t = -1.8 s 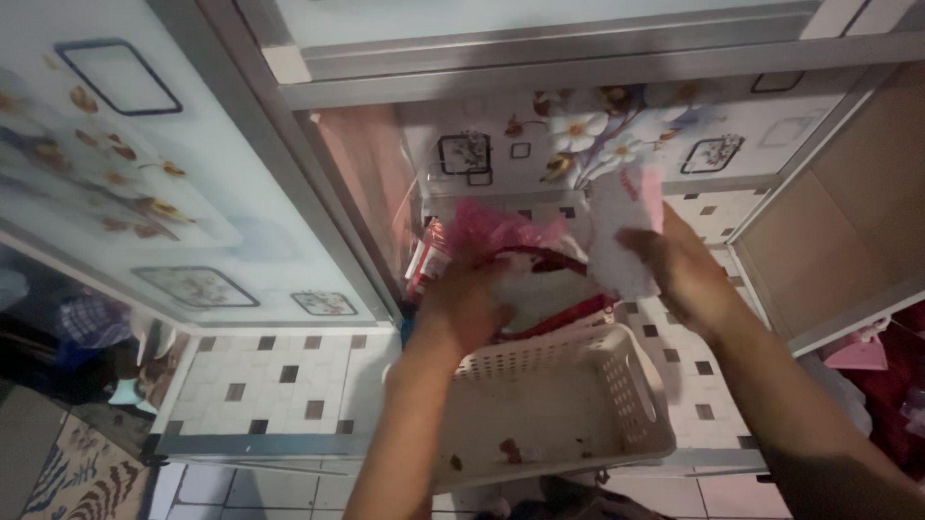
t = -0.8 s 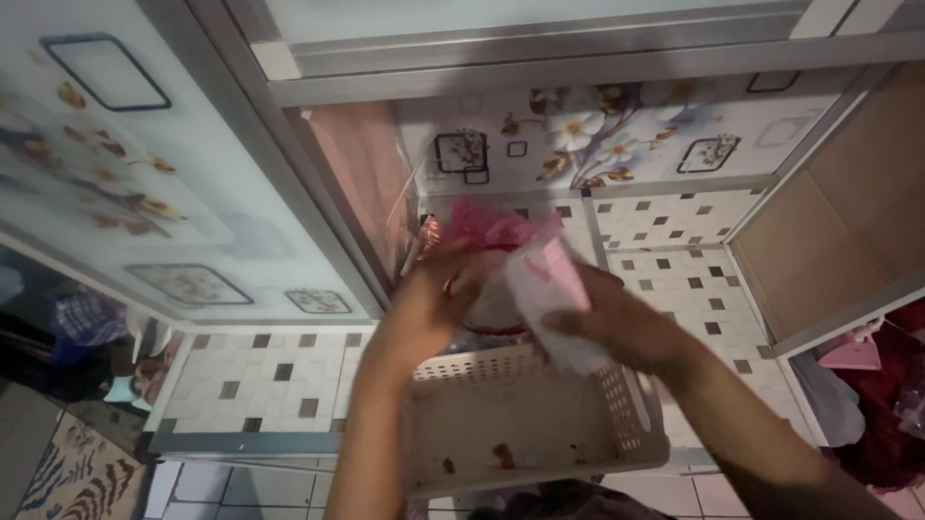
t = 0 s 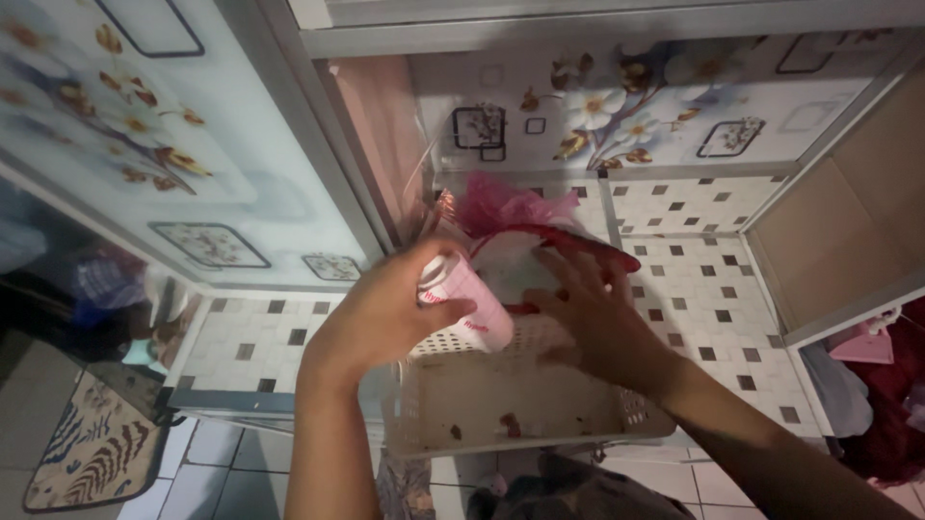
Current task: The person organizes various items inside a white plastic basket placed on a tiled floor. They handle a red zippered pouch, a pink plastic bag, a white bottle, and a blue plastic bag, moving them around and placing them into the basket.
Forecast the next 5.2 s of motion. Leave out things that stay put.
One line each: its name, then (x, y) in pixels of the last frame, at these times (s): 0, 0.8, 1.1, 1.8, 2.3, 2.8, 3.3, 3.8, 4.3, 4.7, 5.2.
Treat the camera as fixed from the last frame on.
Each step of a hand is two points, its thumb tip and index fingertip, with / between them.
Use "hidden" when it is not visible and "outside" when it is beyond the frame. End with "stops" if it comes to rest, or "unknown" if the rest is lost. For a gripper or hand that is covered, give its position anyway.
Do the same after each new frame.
pink and white roll of tape: (465, 300) (441, 351) (439, 350) (432, 345) stops
translucent pouch with red zipper: (532, 267) (527, 251) (530, 247) (525, 243) (532, 238) (531, 242) (537, 241) (562, 242) stops
black-handled scissors: hidden hidden hidden hidden hidden hidden hidden (540, 260) (502, 297) (604, 295) (623, 311)
white perforated plastic basket: (523, 383) (511, 355) (512, 351) (521, 353) stops
left hand: (471, 310)/(461, 255) (431, 350)/(448, 319) (432, 351)/(444, 305) (497, 270)/(503, 255) (523, 283)/(504, 214) (519, 286)/(502, 211) (530, 275)/(517, 212) (495, 260)/(499, 253) (486, 295)/(477, 246) (587, 298)/(584, 273) (604, 307)/(611, 293)
right hand: (543, 353)/(528, 297) (528, 303)/(533, 264) (531, 300)/(540, 265) (542, 260)/(544, 238) (546, 282)/(538, 244) (540, 251)/(533, 212) (551, 220)/(541, 214) (558, 242)/(554, 230) (522, 290)/(517, 289) (628, 280)/(606, 263) (640, 293)/(625, 282)

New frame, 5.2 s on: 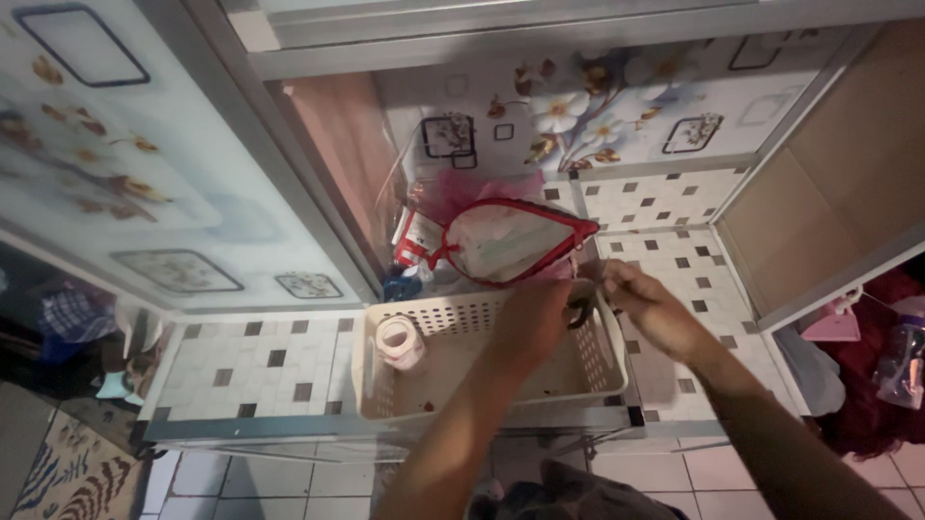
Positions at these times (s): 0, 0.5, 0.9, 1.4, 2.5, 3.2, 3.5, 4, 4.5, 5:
translucent pouch with red zipper: (509, 243) (509, 243) (494, 241) (497, 249) (462, 235) (537, 203) stops
white packets with green print: hidden hidden hidden (494, 260) (533, 202) (496, 232) (479, 221) (487, 220) (483, 223) (495, 228)
left hand: (573, 305)/(579, 291) (506, 255)/(502, 245) (465, 281)/(457, 241) (465, 275)/(467, 245) (470, 263)/(465, 231) (506, 232)/(477, 190) (461, 221)/(429, 191) (409, 249)/(420, 255) (430, 254)/(396, 213) (413, 243)/(416, 240)
right hand: (608, 289)/(594, 279) (613, 240)/(604, 226) (514, 291)/(492, 233) (521, 250)/(493, 235) (551, 186)/(538, 164) (506, 211)/(509, 172) (492, 228)/(489, 205) (543, 194)/(532, 194) (538, 200)/(536, 196) (565, 187)/(563, 183)

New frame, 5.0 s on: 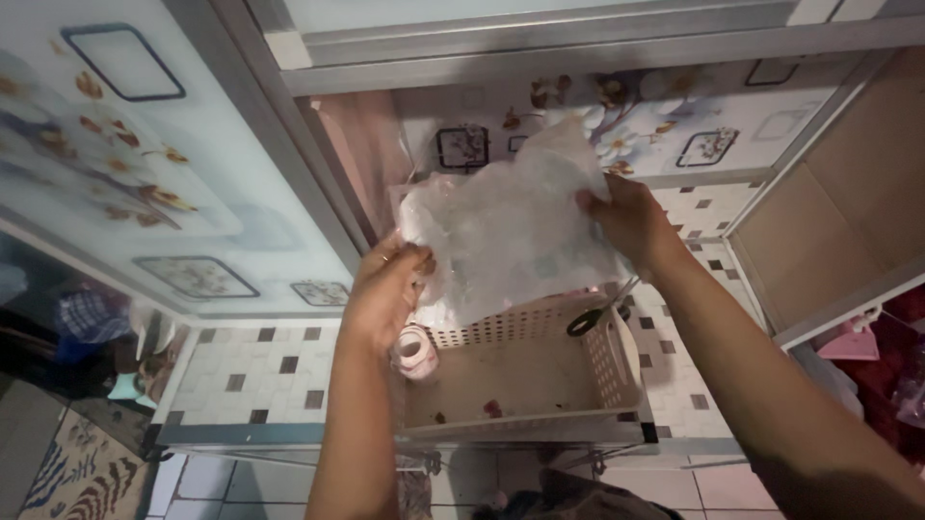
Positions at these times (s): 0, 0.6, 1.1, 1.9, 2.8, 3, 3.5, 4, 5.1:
white packets with green print: (509, 234) (476, 232) (476, 231) (482, 264) (492, 294) (482, 291) (479, 300) (462, 304) (476, 289)
left hand: (429, 247)/(432, 244) (475, 241)/(444, 211) (474, 221)/(462, 205) (452, 229)/(467, 218) (468, 253)/(477, 237) (456, 256)/(468, 244) (458, 259)/(473, 242) (441, 277)/(453, 275) (422, 382)/(421, 347)
right hand: (580, 195)/(577, 191) (533, 270)/(497, 209) (483, 313)/(466, 245) (494, 239)/(508, 230) (524, 235)/(515, 217) (510, 235)/(510, 216) (500, 217)/(500, 224) (488, 310)/(479, 275) (503, 321)/(515, 254)

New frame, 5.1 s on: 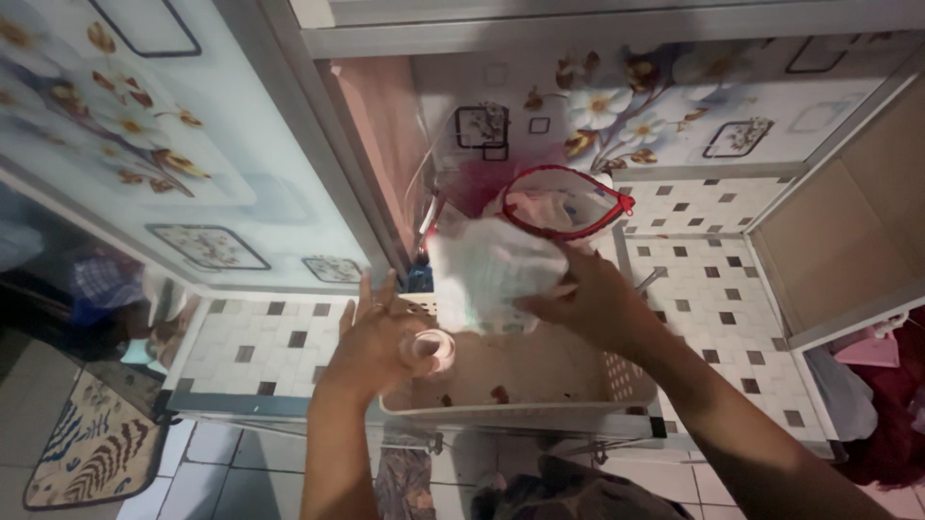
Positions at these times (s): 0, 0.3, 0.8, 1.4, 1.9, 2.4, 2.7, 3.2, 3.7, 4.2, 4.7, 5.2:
pink and white roll of tape: (429, 351) (431, 361) (427, 357) (419, 372) stops
translucent pouch with red zipper: (561, 205) (561, 205) (561, 205) (561, 205) (561, 205) (549, 208) (538, 227) (553, 213) (548, 225) (542, 227) (535, 223) (545, 217)
white packets with green print: (491, 274) (482, 312) (462, 304) (451, 306) (457, 316) (471, 325) stops
left hand: (431, 367)/(431, 331) (431, 384)/(426, 346) (428, 381)/(413, 339) (437, 330)/(424, 249) (437, 318)/(430, 271) (506, 260)/(516, 230) (490, 257)/(490, 254) (501, 253)/(496, 251) (502, 257)/(498, 244) (495, 249)/(492, 249) (487, 246)/(485, 242) (481, 210)/(476, 204)
right hand: (519, 309)/(535, 240) (509, 338)/(501, 284) (491, 331)/(499, 281) (483, 318)/(495, 298) (539, 235)/(546, 230) (526, 249)/(547, 231) (540, 268)/(539, 234) (515, 258)/(514, 218) (518, 249)/(530, 229) (554, 248)/(573, 221) (524, 241)/(527, 230) (613, 221)/(608, 207)

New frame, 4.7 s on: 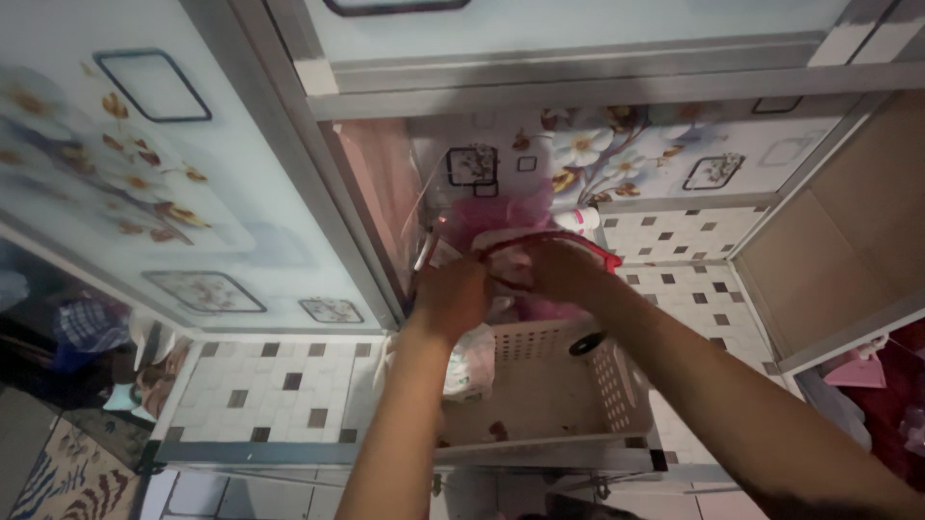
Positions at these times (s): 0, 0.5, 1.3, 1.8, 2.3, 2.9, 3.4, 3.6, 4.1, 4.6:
translucent pouch with red zipper: (528, 260) (537, 254) (544, 244) (524, 256) (506, 259) (509, 236) (527, 275) (518, 284) (527, 401) (518, 411)
white packets with green print: (468, 364) (468, 364) (468, 364) (468, 364) (468, 364) (468, 364) (455, 371) (452, 377) (450, 347) (458, 354)
left hand: (482, 281)/(479, 277) (475, 247)/(470, 241) (541, 213)/(540, 202) (452, 211)/(453, 214) (447, 219)/(444, 220) (494, 323)/(478, 246) (457, 348)/(437, 285) (453, 337)/(438, 273) (453, 345)/(455, 314) (459, 351)/(454, 315)
right hand: (517, 275)/(519, 264) (601, 255)/(596, 241) (553, 219)/(549, 210) (590, 240)/(588, 232) (539, 257)/(543, 238) (545, 216)/(545, 206) (566, 253)/(555, 236) (562, 261)/(551, 251) (526, 370)/(494, 358) (512, 410)/(486, 377)

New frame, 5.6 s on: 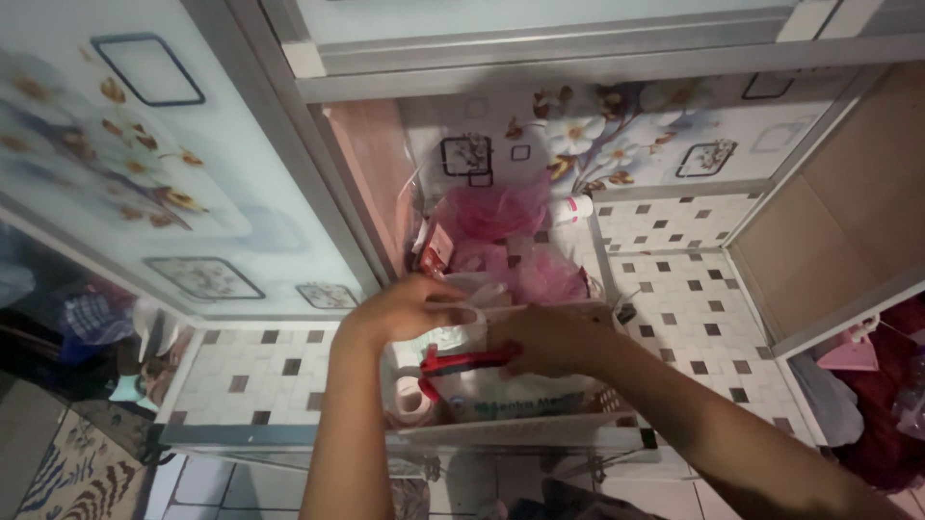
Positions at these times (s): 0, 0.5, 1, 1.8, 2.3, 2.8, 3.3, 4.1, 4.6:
white bottle with pink label: (571, 209) (571, 209) (571, 209) (553, 216) (542, 219) (512, 300) (499, 329) (507, 336) (494, 340)
left hand: (467, 320)/(458, 301) (481, 308)/(486, 291) (512, 283)/(494, 274) (511, 253)/(504, 207) (513, 254)/(517, 228) (491, 251)/(491, 221) (485, 244)/(474, 235) (483, 248)/(481, 241) (480, 250)/(481, 231)
right hand: (504, 376)/(483, 354) (533, 273)/(518, 277) (581, 263)/(591, 240) (548, 258)/(550, 235) (527, 240)/(543, 209) (507, 302)/(497, 273) (505, 361)/(492, 319) (515, 341)/(496, 329) (502, 346)/(494, 320)

